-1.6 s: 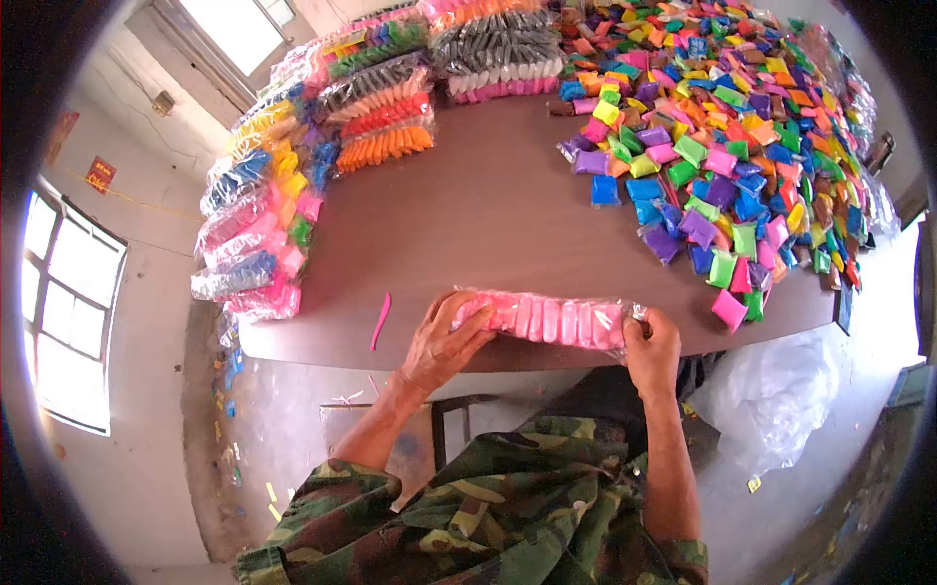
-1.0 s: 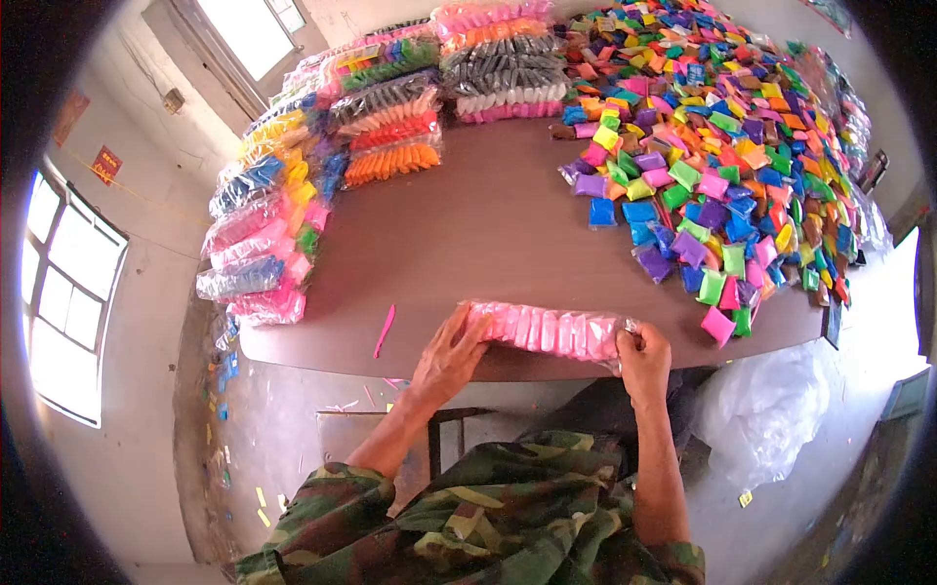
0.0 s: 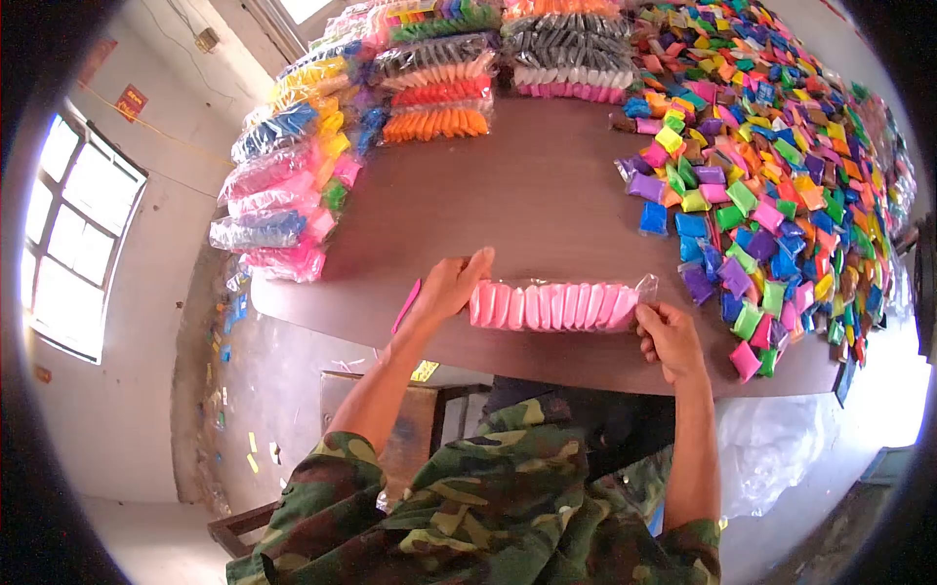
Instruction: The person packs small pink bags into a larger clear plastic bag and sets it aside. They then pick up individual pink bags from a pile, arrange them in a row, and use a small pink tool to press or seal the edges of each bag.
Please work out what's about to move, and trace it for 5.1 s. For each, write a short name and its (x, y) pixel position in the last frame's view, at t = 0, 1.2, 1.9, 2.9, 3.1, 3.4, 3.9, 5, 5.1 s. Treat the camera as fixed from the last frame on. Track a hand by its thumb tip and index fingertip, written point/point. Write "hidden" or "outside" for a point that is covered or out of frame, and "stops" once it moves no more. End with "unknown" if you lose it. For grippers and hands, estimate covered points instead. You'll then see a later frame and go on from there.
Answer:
clear bag of pink packets: (556, 306) (562, 294) (563, 295) (559, 297) (555, 296) (554, 298) (557, 304) (492, 189) (476, 161)
left hand: (490, 255)/(482, 276) (489, 284)/(483, 264) (501, 289)/(488, 265) (507, 320)/(490, 269) (499, 313)/(486, 263) (498, 310)/(487, 264) (494, 313)/(484, 269) (429, 204)/(417, 169) (417, 178)/(406, 147)
right hand: (637, 306)/(636, 319) (612, 309)/(638, 302) (611, 305)/(635, 292) (608, 325)/(633, 298) (611, 340)/(633, 303) (612, 347)/(633, 315) (642, 329)/(656, 314) (575, 195)/(575, 195) (554, 163)/(554, 162)

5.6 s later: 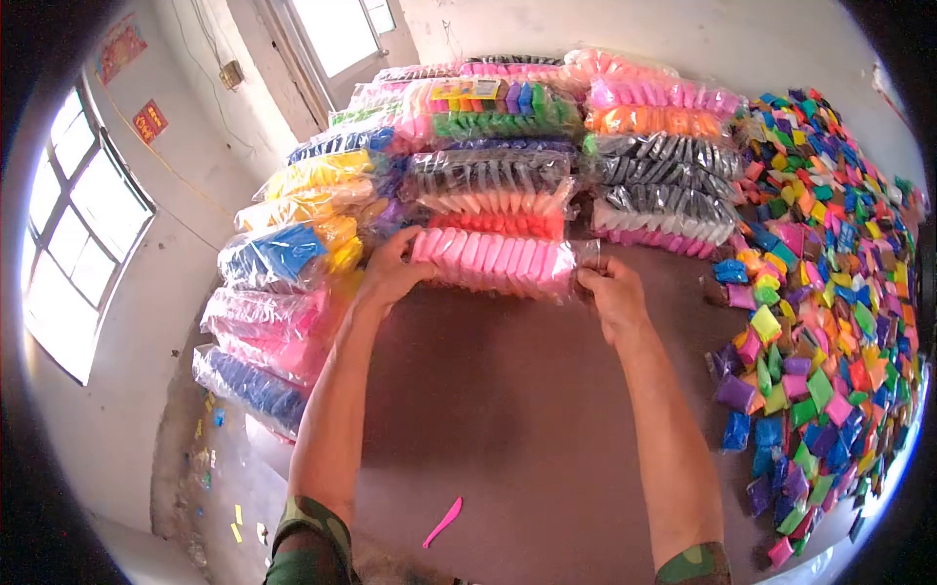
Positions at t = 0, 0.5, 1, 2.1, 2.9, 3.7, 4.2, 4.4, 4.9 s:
clear bag of pink packets: (495, 259) (479, 256) stops
left hand: (438, 268)/(423, 231) (422, 260)/(404, 235) (430, 271)/(415, 234) (488, 305)/(468, 268) (455, 561)/(443, 545) (495, 548)/(483, 531) (561, 544)/(554, 526) stops
right hand: (580, 270)/(578, 265) (547, 264)/(551, 259) (552, 261)/(555, 258) (610, 440)/(611, 424) (698, 577)/(704, 571) stops

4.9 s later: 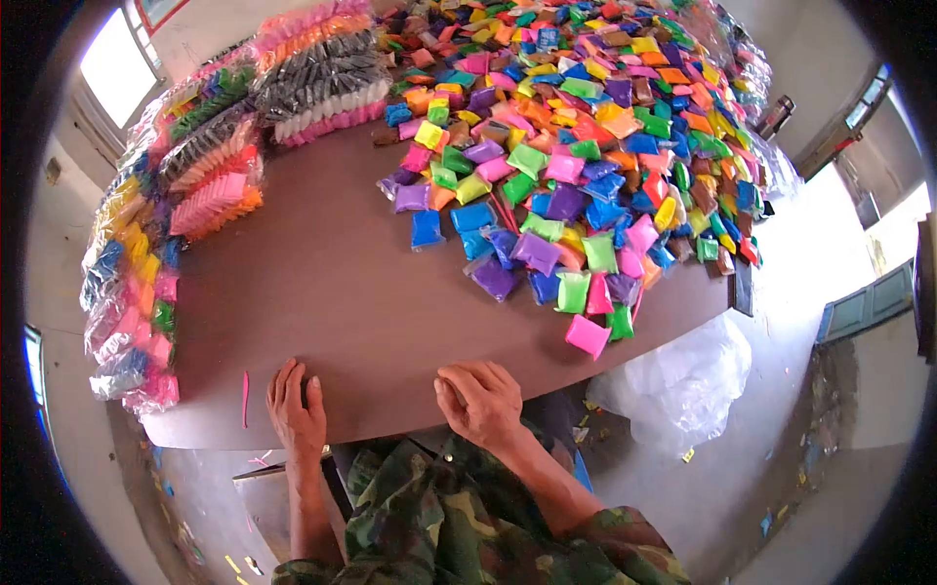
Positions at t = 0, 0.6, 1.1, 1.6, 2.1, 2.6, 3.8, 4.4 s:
right hand: (444, 380)/(445, 372) (442, 382)/(445, 373) (442, 383)/(446, 373) (442, 384)/(448, 375) (472, 381)/(477, 369) (584, 352)/(597, 331) (632, 266)/(654, 235) (643, 248)/(656, 227)

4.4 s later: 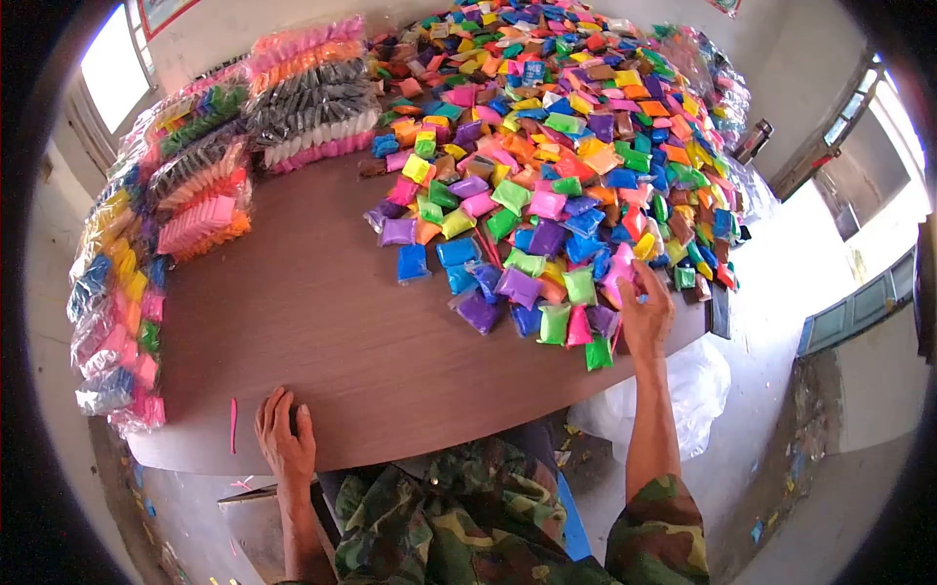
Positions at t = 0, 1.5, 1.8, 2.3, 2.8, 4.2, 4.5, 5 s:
small pink packet: hidden (409, 392) (409, 392) (409, 392) (405, 384) (347, 399) (313, 411) (310, 413)
small pink packet: (622, 263) (489, 355) (464, 369) (445, 380) (442, 380) (435, 388) stops
left hand: (299, 409)/(287, 396) (301, 409)/(288, 396) (300, 409)/(288, 395) (300, 408)/(287, 395) (432, 422)/(424, 397) (364, 430)/(350, 398) (328, 426)/(315, 403) (329, 435)/(307, 411)
right hand: (622, 280)/(634, 260) (511, 359)/(513, 345) (487, 375)/(484, 366) (441, 404)/(442, 396) (459, 405)/(450, 387) (451, 407)/(452, 389) stops

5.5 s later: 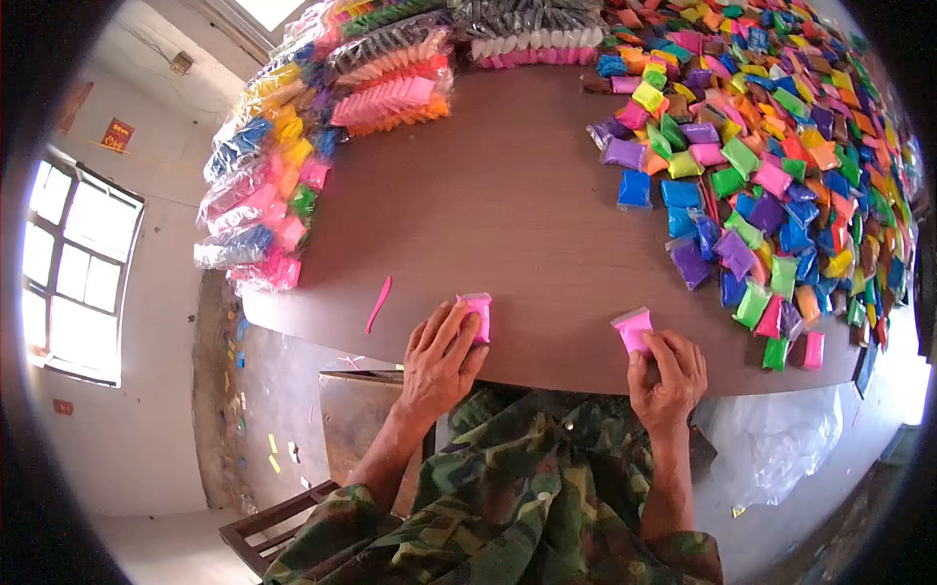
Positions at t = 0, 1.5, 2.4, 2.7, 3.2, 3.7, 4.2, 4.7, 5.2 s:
small pink packet: (634, 331) (578, 337) (571, 330) (567, 336) (571, 335) (567, 332) (520, 321) (514, 322) (513, 325)
left hand: (480, 350)/(474, 320) (413, 394)/(413, 386) (422, 315)/(415, 304) stops
right hand: (638, 354)/(649, 336) (576, 367)/(588, 341) (523, 401)/(551, 340) (525, 394)/(556, 332) (536, 397)/(562, 337) (530, 388)/(557, 330) (483, 386)/(512, 323) (483, 389)/(504, 324) (645, 283)/(664, 252)

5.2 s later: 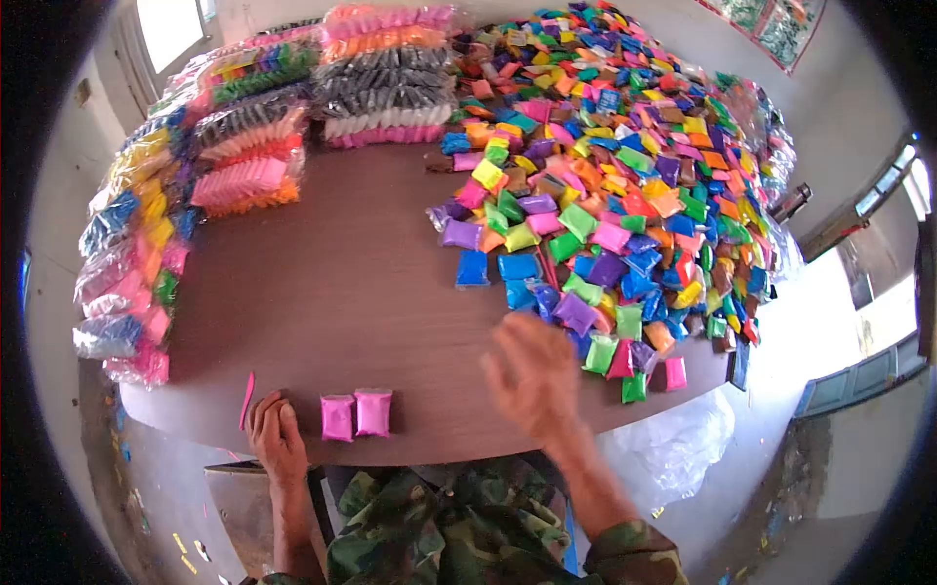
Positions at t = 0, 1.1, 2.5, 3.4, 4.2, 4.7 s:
small pink packet: (611, 237) (613, 213) (439, 416) (454, 409) (446, 408) (456, 408)
small pink packet: hidden hidden (454, 387) (517, 374) stops
right hand: (488, 360)/(502, 331) (617, 225)/(619, 199) (442, 405)/(465, 376) (447, 455)/(459, 410) (437, 462)/(441, 412) (456, 434)/(451, 401)

